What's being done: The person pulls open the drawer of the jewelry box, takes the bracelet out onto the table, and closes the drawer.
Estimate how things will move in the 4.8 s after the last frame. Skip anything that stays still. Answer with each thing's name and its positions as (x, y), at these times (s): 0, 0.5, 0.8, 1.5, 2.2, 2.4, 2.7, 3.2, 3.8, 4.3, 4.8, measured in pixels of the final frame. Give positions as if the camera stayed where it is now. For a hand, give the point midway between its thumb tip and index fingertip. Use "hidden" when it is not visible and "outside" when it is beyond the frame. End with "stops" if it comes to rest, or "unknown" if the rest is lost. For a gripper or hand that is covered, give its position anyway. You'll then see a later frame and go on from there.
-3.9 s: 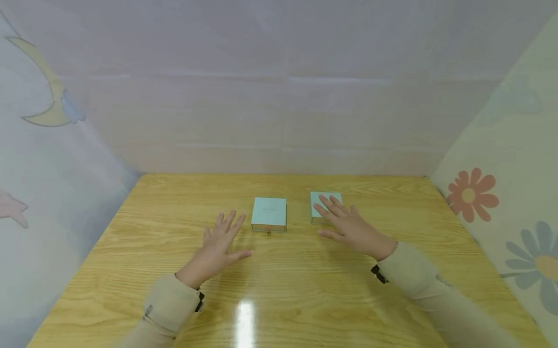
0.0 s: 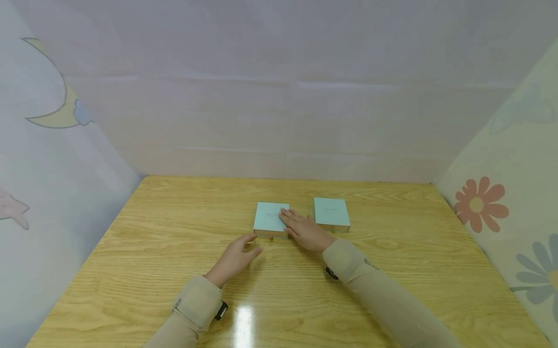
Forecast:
left hand: (265, 243) (265, 240) (265, 239) (274, 240) (277, 236) (278, 236) (281, 237) (282, 238) (281, 239) stops

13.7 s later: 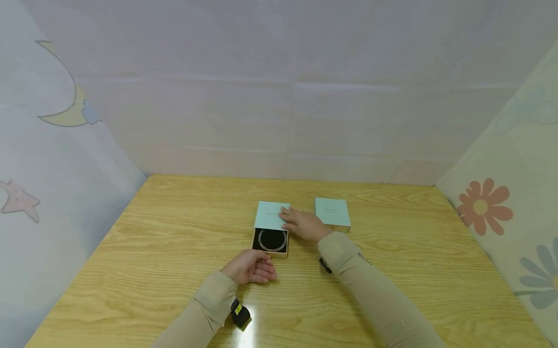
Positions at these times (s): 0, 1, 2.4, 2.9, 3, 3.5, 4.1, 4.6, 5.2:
left hand: (276, 262) (277, 262) (286, 248) (288, 248) (288, 248) (286, 249) (283, 248) (277, 240) (273, 234)

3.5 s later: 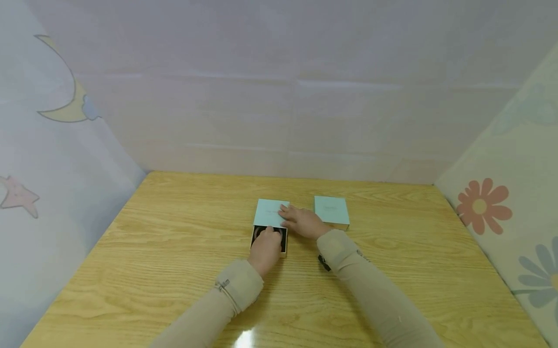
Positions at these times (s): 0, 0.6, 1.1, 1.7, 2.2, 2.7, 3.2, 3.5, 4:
silver bangle bracelet: (270, 238) (269, 238) (270, 235) (264, 229) (263, 233) (262, 231) (259, 229) (256, 227) (249, 224)
left hand: (284, 246) (281, 245) (276, 238) (271, 232) (265, 228) (260, 225) (256, 227) (251, 226) (243, 225)

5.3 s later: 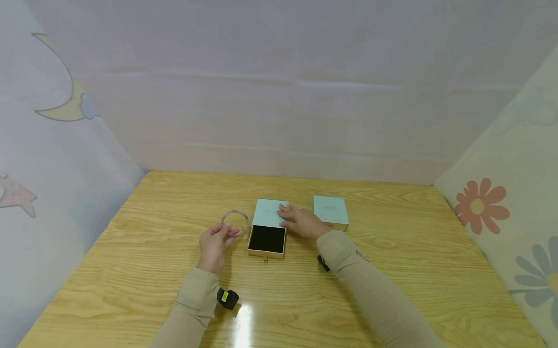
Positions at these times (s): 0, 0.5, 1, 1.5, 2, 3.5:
left hand: (232, 226) (232, 227) (232, 229) (233, 233) (233, 238) (233, 242)

